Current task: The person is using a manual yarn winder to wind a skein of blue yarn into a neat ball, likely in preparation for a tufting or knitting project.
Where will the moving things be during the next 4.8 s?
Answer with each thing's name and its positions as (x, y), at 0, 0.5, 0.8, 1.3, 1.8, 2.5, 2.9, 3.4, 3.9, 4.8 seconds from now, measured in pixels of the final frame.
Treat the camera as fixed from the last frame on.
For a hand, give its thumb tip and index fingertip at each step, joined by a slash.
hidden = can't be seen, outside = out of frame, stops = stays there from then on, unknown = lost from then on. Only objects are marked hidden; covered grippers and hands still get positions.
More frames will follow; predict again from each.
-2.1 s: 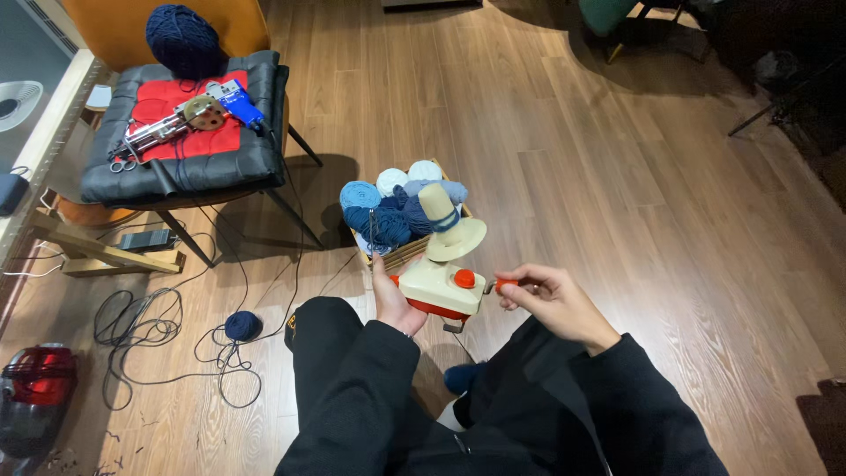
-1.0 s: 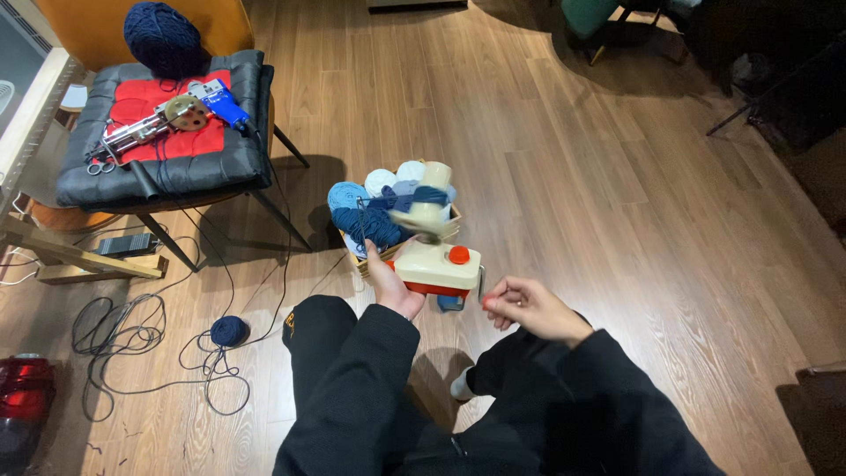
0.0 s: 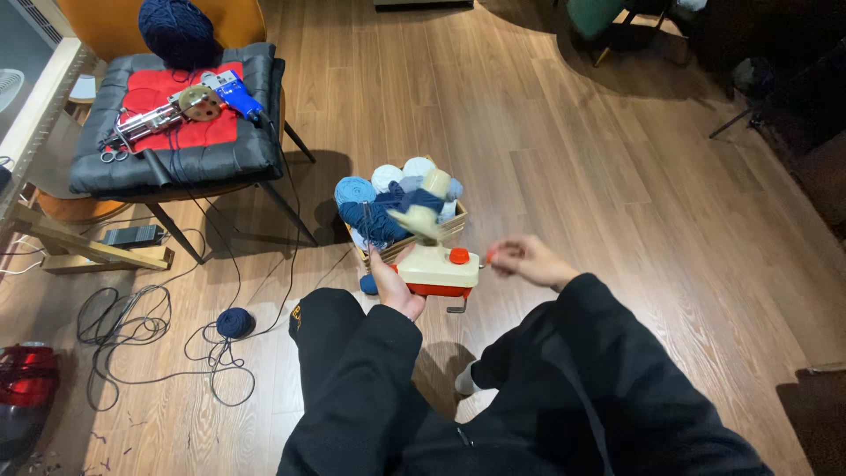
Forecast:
cream and orange yarn winder: (436, 257) (426, 240) (437, 250) (426, 249) (437, 258) (436, 263) (435, 266) (422, 255) (433, 267) (430, 258)
left hand: (369, 252)/(419, 248) (358, 241)/(409, 232) (372, 247)/(418, 239) (354, 246)/(405, 239) (372, 256)/(419, 250) (372, 259)/(421, 255) (371, 260)/(417, 259) (357, 249)/(407, 244) (369, 262)/(416, 257) (364, 250)/(413, 244)
right hand: (491, 266)/(489, 261) (479, 284)/(478, 280) (494, 254)/(492, 257) (477, 299)/(476, 293) (493, 255)/(492, 252) (497, 254)/(494, 250) (481, 307)/(480, 303) (479, 305)/(473, 295) (498, 252)/(493, 249) (478, 310)/(476, 301)

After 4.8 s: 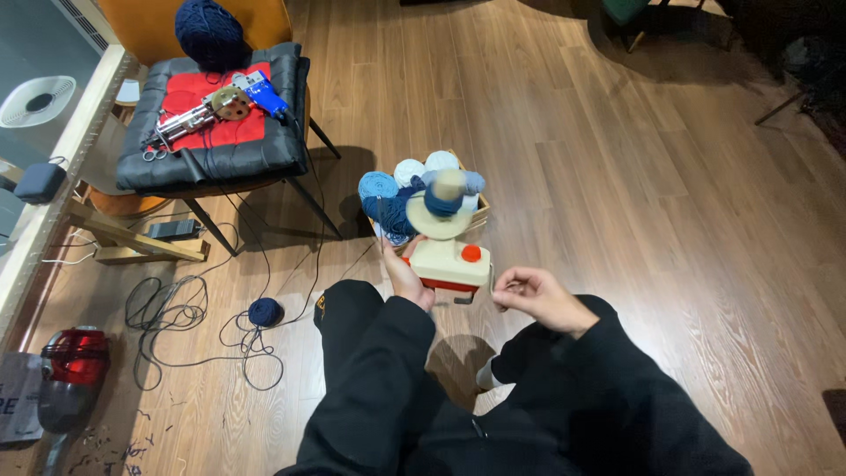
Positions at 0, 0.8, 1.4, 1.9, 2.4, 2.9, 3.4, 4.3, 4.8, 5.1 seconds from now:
cream and orange yarn winder: (448, 253) (449, 251) (455, 258) (476, 264) (479, 263) (477, 259) (492, 276) (499, 300) (477, 248) (474, 253)
left hand: (383, 244)/(432, 239) (385, 242)/(432, 235) (389, 251)/(437, 247) (407, 249)/(459, 249) (414, 246)/(463, 247) (411, 240)/(462, 241) (433, 235)/(483, 246) (454, 214)/(493, 213) (413, 212)/(465, 212) (406, 223)/(458, 223)
right hand: (494, 305)/(493, 296) (500, 293)/(504, 322) (507, 264)/(510, 290) (546, 238)/(538, 263) (536, 275)/(538, 299) (524, 301)/(523, 325) (541, 279)/(535, 291) (512, 286)/(497, 262) (530, 275)/(507, 300) (524, 322)/(538, 346)

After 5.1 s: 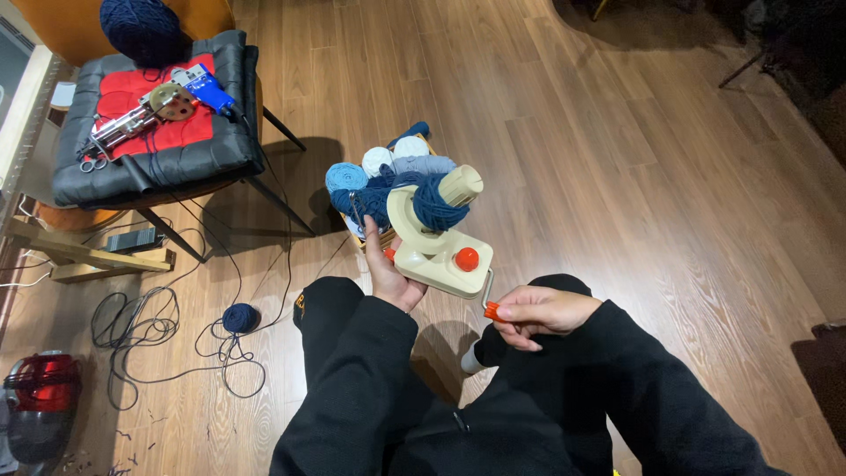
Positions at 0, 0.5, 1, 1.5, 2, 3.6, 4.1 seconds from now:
cream and orange yarn winder: (442, 249) (439, 256) (427, 260) (416, 265) (447, 303) (524, 346) (526, 308)
left hand: (368, 222)/(424, 218) (365, 226)/(418, 225) (361, 216)/(413, 216) (347, 218)/(395, 237) (390, 248)/(438, 272) (478, 268)/(524, 304) (470, 246)/(522, 272)
right hand: (497, 315)/(512, 338) (476, 326)/(487, 347) (470, 312)/(475, 329) (470, 311)/(473, 325) (457, 262)/(445, 250) unknown

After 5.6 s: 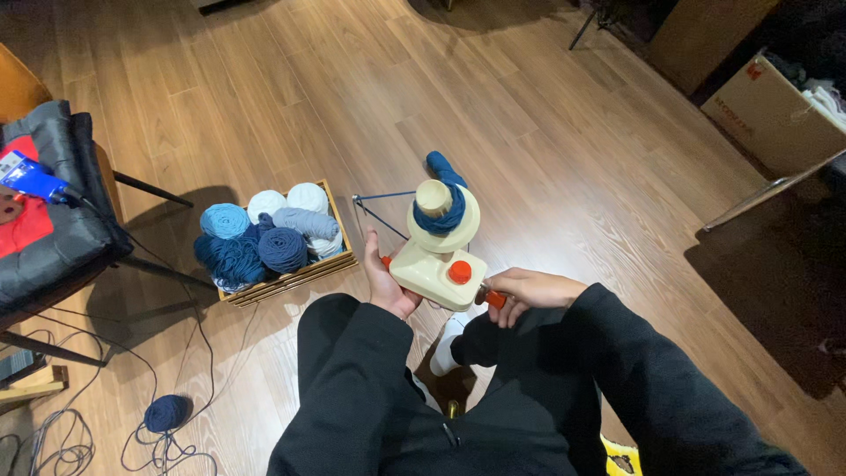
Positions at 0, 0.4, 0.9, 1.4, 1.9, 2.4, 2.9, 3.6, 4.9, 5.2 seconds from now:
cream and orange yarn winder: (438, 258) (434, 262) (439, 246) (439, 257) (434, 257) (456, 268) (464, 262) (458, 264) (447, 280) (448, 284)
left hand: (372, 234)/(422, 244) (370, 233)/(422, 240) (367, 232)/(408, 249) (372, 244)/(423, 244) (377, 242)/(422, 241) (399, 238)/(431, 249) (416, 258)/(389, 257) (417, 260)/(392, 247) (412, 256)/(431, 254) (388, 253)/(432, 249)
right hand: (485, 290)/(483, 318) (500, 252)/(500, 262) (484, 320)/(481, 310) (500, 282)/(502, 274) (514, 264)/(518, 250) (465, 322)/(479, 261) (470, 314)/(482, 258) (453, 313)/(469, 258) (488, 275)/(492, 318) (487, 279)/(505, 313)

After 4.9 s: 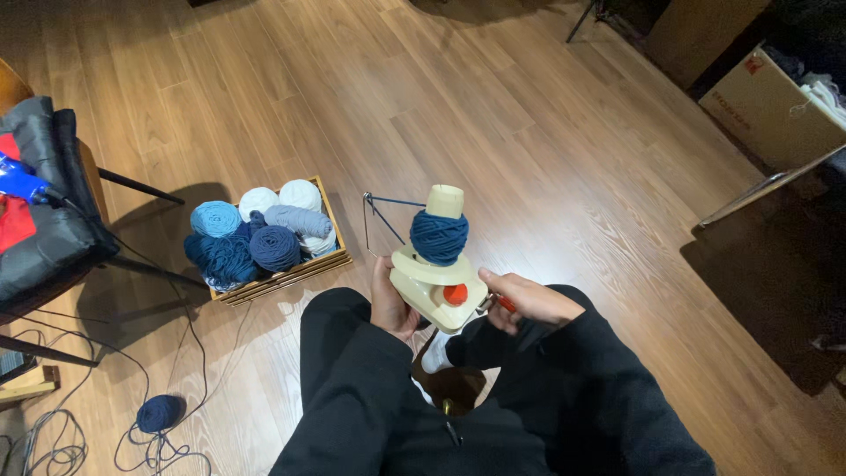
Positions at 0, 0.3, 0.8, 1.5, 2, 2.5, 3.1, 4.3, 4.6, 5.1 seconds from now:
cream and orange yarn winder: (439, 280) (440, 284) (430, 288) (417, 277) (423, 263) (427, 248) (434, 220) (420, 107) (332, 173) (246, 191)
long teal-blue yarn skein: (405, 287) (405, 287) (405, 287) (405, 287) (405, 287) (405, 287) (405, 287) (429, 262) (412, 277) (454, 284)
left hand: (403, 256)/(423, 253) (379, 254)/(423, 249) (374, 252)/(415, 254) (362, 260)/(399, 254) (369, 237)/(416, 237) (361, 212)/(403, 206) (363, 191)/(412, 189) (313, 57)/(401, 55) (268, 128)/(329, 128) (197, 171)/(253, 146)
right hand: (480, 275)/(485, 319) (480, 278)/(498, 313) (481, 285)/(510, 315) (492, 263)/(495, 261) (502, 262)/(512, 259) (512, 252)/(524, 243) (526, 221)/(522, 209) (424, 260)/(436, 238) (430, 278)/(437, 248) (478, 285)/(470, 245)

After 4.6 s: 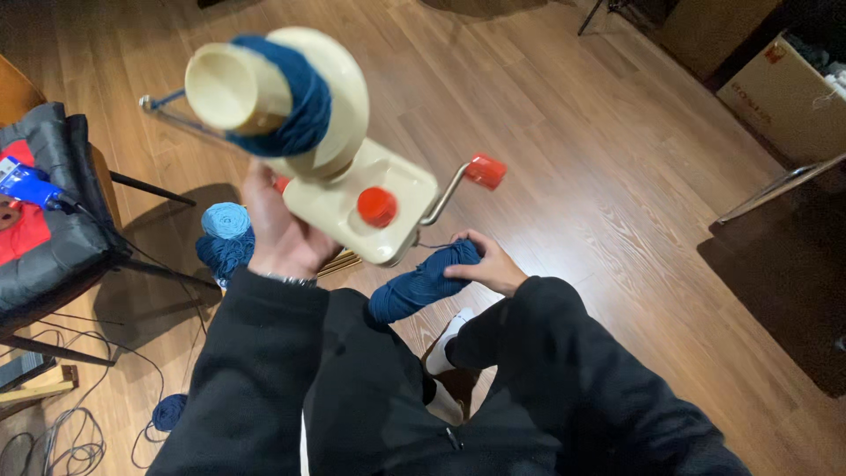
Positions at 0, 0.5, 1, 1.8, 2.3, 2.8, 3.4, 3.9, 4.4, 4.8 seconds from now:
cream and orange yarn winder: (341, 178) (255, 197) (233, 182) (294, 179) (329, 184) (339, 185) (288, 148) (157, 139) (106, 147) (130, 155)
long teal-blue yarn skein: (423, 282) (467, 288) (483, 296) (487, 306) (487, 306) (487, 306) (501, 373) (533, 314) (537, 239) (524, 229)
left hand: (276, 133)/(338, 132) (206, 178)/(262, 151) (166, 166)/(235, 140) (239, 155)/(297, 133) (273, 148)/(336, 127) (273, 143)/(343, 127) (217, 112)/(283, 87) (65, 118)/(142, 98) (17, 125)/(83, 100) (17, 144)/(118, 113)
right hand: (441, 281)/(448, 251) (490, 289)/(481, 248) (518, 306)/(496, 268) (536, 269)/(527, 267) (561, 297)/(582, 293) (568, 246)/(564, 236) (554, 374)/(509, 344) (583, 328)/(550, 295) (561, 238)/(551, 244) (560, 224)/(541, 245)

